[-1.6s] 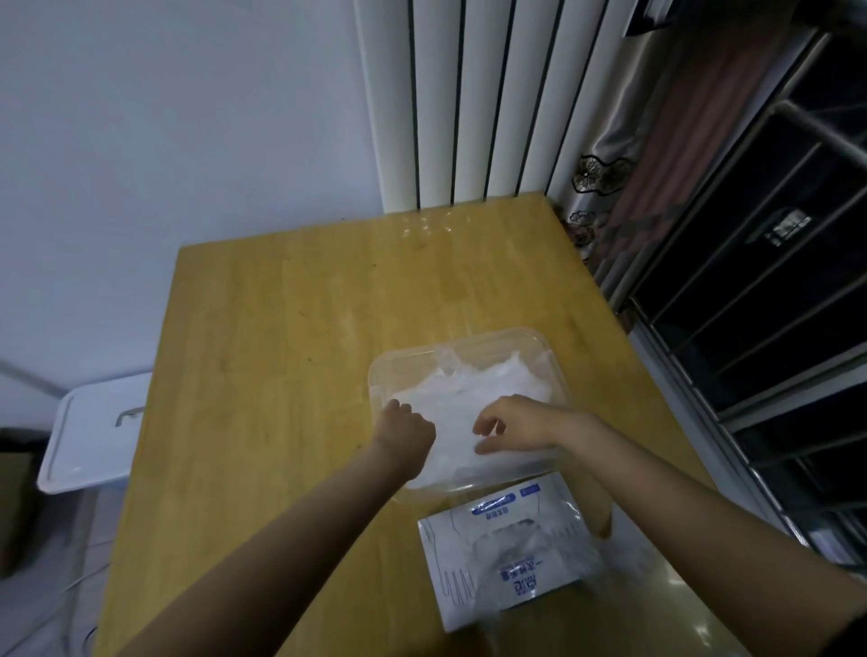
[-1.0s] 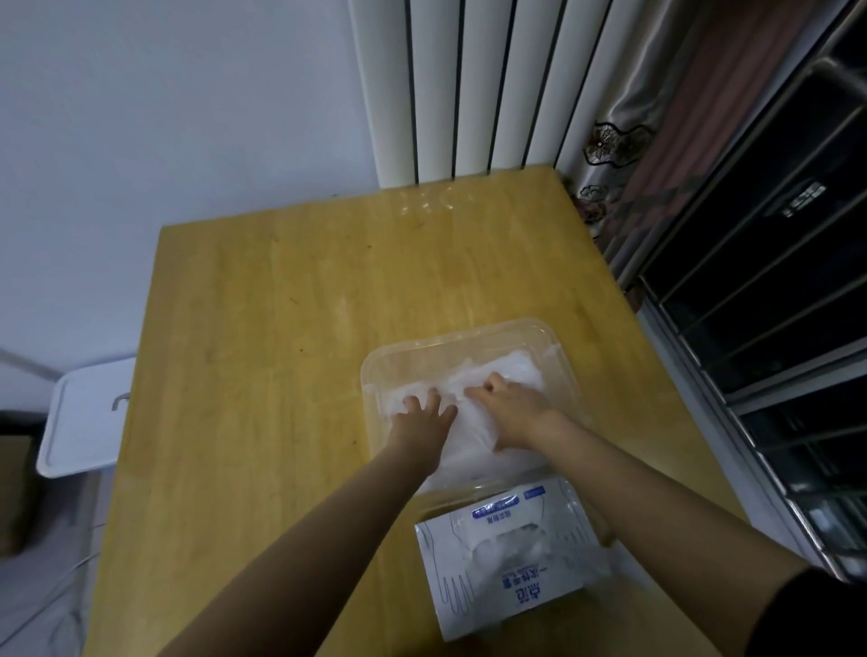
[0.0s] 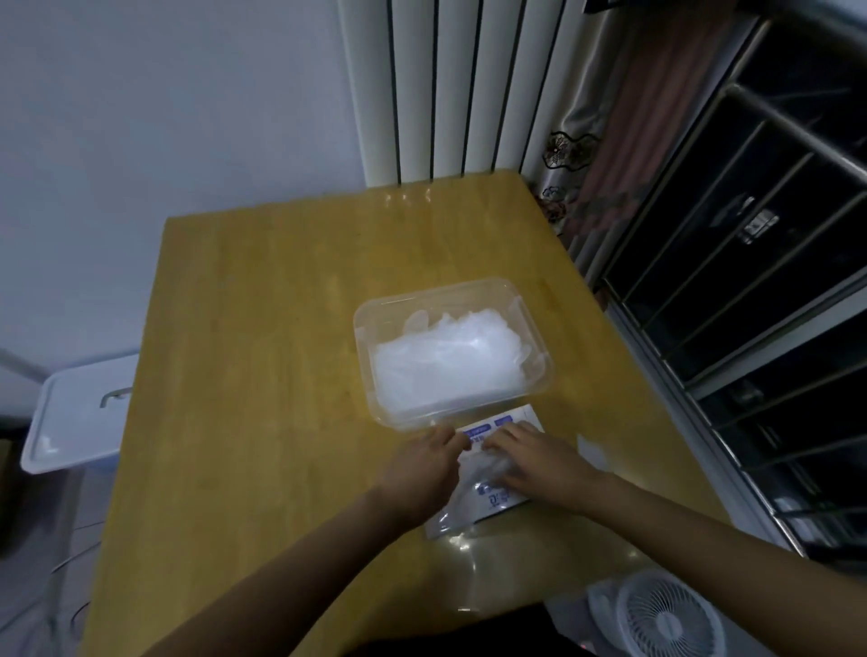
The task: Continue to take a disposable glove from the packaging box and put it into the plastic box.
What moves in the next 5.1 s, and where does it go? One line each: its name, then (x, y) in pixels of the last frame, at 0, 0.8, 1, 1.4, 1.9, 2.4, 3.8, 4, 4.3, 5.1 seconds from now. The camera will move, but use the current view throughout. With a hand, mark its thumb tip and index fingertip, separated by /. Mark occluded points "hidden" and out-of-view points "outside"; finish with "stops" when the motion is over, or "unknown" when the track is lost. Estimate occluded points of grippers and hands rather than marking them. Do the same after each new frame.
clear disposable glove: (480, 470) (477, 454) (484, 453) (512, 448) (533, 397) (487, 387) (510, 355) (505, 358) (505, 397) (459, 352)
left hand: (453, 454)/(469, 439) (455, 486)/(460, 428) (455, 487)/(460, 429) (454, 486)/(458, 429) (476, 421)/(479, 403) (480, 357)/(475, 365) (497, 438)/(500, 410) (494, 399)/(461, 320) (490, 383)/(488, 365) (446, 364)/(431, 320)
right hand: (486, 471)/(477, 439) (499, 427)/(492, 444) (508, 422)/(503, 440) (537, 399)/(537, 421) (572, 320)/(571, 352) (509, 323)/(513, 344) (534, 299)/(528, 327) (516, 304)/(508, 329) (490, 325)/(490, 356) (478, 334)/(475, 333)

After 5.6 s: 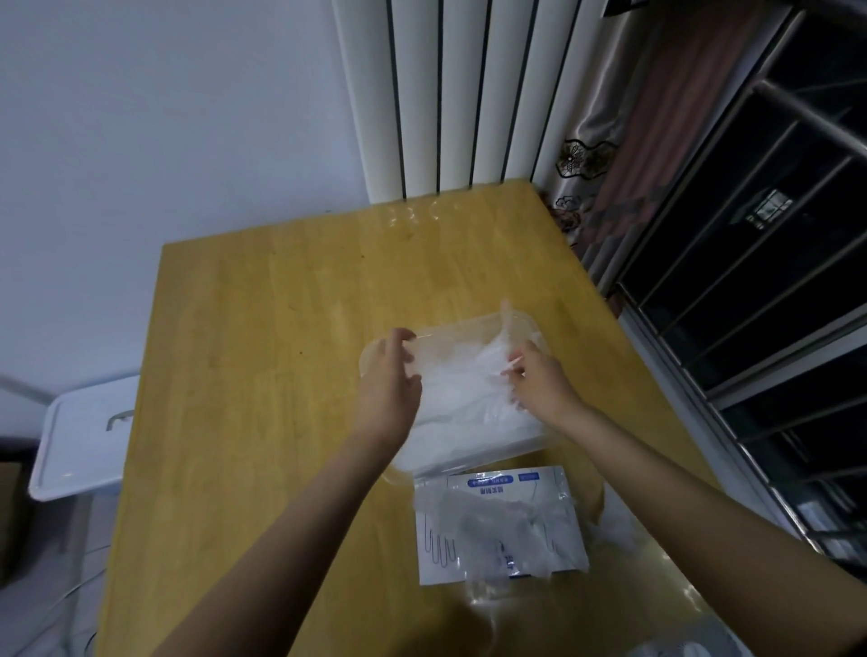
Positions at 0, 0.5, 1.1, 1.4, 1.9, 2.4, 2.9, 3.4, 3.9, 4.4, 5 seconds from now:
white and blue glove packaging box: (497, 524) (497, 524) (497, 524) (497, 524) (483, 523) (488, 542) (502, 531) stops
clear disposable glove: (504, 535) (504, 535) (504, 535) (504, 535) (504, 535) (477, 537) (505, 488) (502, 482) (473, 445) (467, 413) (479, 409)
left hand: (412, 373)/(413, 334) (405, 419)/(426, 387) (421, 443)/(438, 397) (435, 397)/(455, 372) (437, 516)/(458, 472) (477, 498)/(470, 498) (482, 541)/(474, 475) (462, 443)/(457, 458) (444, 405)/(452, 427) (413, 399)/(410, 397) (428, 363)/(428, 370)
right hand: (509, 365)/(504, 360) (480, 390)/(444, 383) (486, 414)/(466, 395) (478, 398)/(466, 393) (486, 529)/(469, 488) (466, 508)/(462, 486) (527, 444)/(536, 472) (506, 432)/(501, 442) (439, 426)/(458, 423) (496, 362)/(514, 393) (524, 349)/(516, 325)

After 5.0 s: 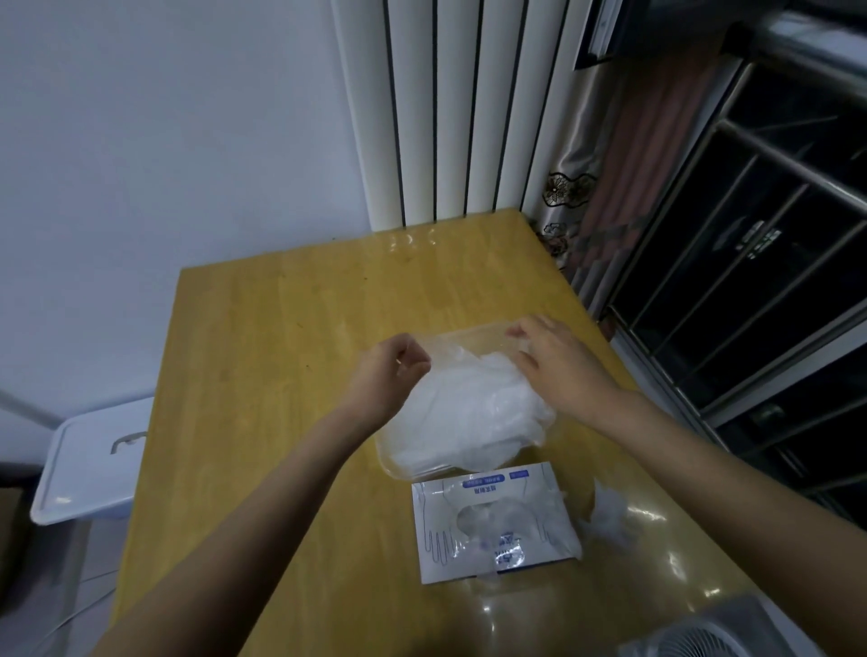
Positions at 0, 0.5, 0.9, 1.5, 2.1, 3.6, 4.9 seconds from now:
clear disposable glove: (471, 400) (450, 378) (459, 339) (468, 377) (462, 388) hidden hidden
clear disposable glove: (512, 524) (512, 524) (512, 524) (512, 524) (512, 524) (479, 529) (539, 430)
left hand: (426, 362)/(426, 367) (432, 332)/(432, 334) (420, 293)/(412, 294) (393, 408)/(407, 408) (426, 404)/(441, 368) (464, 565)/(472, 483) (467, 539)/(470, 496)
right hand: (511, 349)/(504, 328) (440, 357)/(432, 297) (494, 273)/(488, 273) (474, 423)/(452, 415) (460, 395)/(446, 363) (488, 519)/(470, 507) (553, 365)/(547, 377)

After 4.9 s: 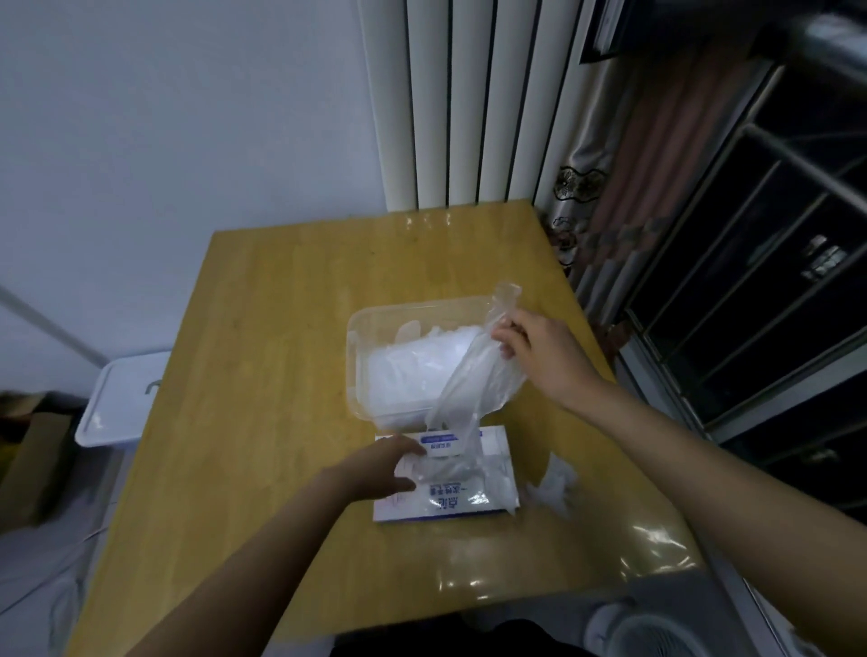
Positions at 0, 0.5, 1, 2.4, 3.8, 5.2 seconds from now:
clear disposable glove: (478, 379) (452, 368) (421, 372) (422, 331) (427, 355) hidden
clear disposable glove: hidden (472, 467) (472, 467) (472, 467) (472, 467) (452, 462)
left hand: (417, 478)/(428, 445) (431, 378)/(424, 373) (365, 347)/(372, 343) (372, 330)/(383, 329) (400, 357)/(416, 342) (429, 505)/(427, 434)
right hand: (500, 325)/(496, 337) (453, 319)/(458, 333) (486, 330)/(490, 348) (425, 370)/(422, 374) (433, 352)/(424, 341) (467, 445)/(465, 443)

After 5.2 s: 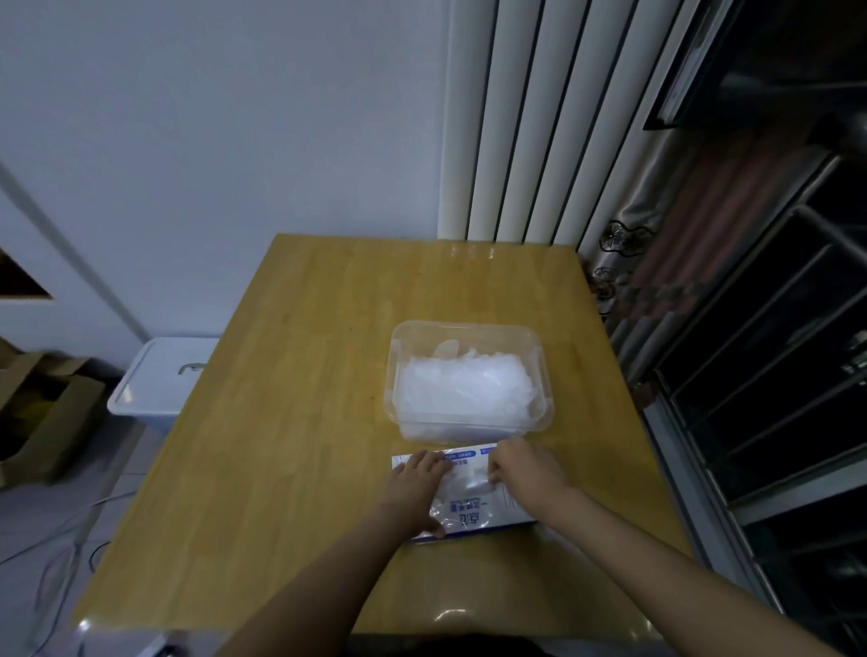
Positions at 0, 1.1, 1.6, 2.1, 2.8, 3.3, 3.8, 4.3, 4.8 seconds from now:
white and blue glove packaging box: (463, 490) (463, 496) (458, 513) (463, 515) (461, 509) (469, 513) stops
clear disposable glove: (474, 482) (465, 488) (465, 494) (467, 504) (493, 406) (484, 409) (485, 446) (490, 444) (496, 459)
left hand: (444, 523)/(451, 451) (448, 466)/(446, 469) (452, 496)/(445, 465) (444, 528)/(449, 465) (448, 517)/(451, 455) (510, 447)/(493, 401) (483, 432)/(470, 448) (474, 430)/(471, 441) (495, 447)/(471, 457)
right hand: (491, 468)/(489, 466) (475, 488)/(473, 469) (468, 475)/(467, 487) (458, 479)/(460, 462) (535, 372)/(536, 385) (505, 407)/(516, 424) (487, 413)/(491, 423) (505, 413)/(505, 425) (501, 452)/(506, 448)

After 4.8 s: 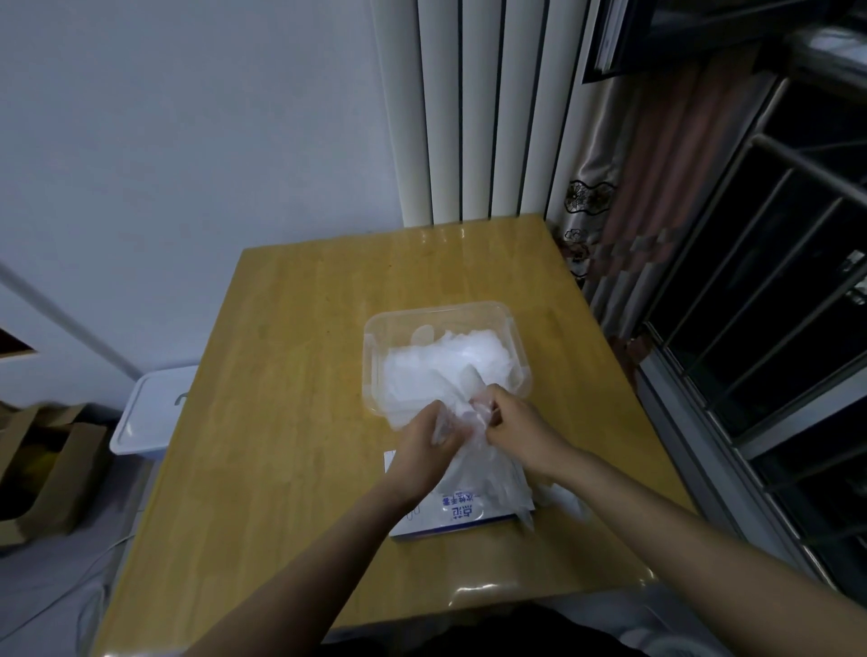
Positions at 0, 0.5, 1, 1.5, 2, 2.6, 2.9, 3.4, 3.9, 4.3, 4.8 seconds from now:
clear disposable glove: (471, 433) (489, 445) (489, 446) (506, 414) (469, 388) (446, 362) (443, 349) (448, 351) (434, 326) (434, 327) (418, 309)
left hand: (471, 422)/(451, 436) (437, 464)/(449, 465) (439, 516)/(441, 477) (442, 416)/(448, 405) (460, 370)/(454, 348) (398, 346)/(401, 349) (381, 336)/(369, 316) (434, 322)/(443, 321) (415, 319)/(401, 272) (417, 288)/(416, 295) (395, 288)/(401, 293)
right hand: (480, 427)/(482, 421) (508, 424)/(514, 420) (518, 434)/(520, 434) (534, 365)/(525, 363) (486, 364)/(469, 357) (489, 336)/(484, 343) (493, 305)/(493, 321) (449, 330)/(457, 313) (448, 293)/(447, 299) (443, 320)/(452, 294) (421, 314)/(419, 312)

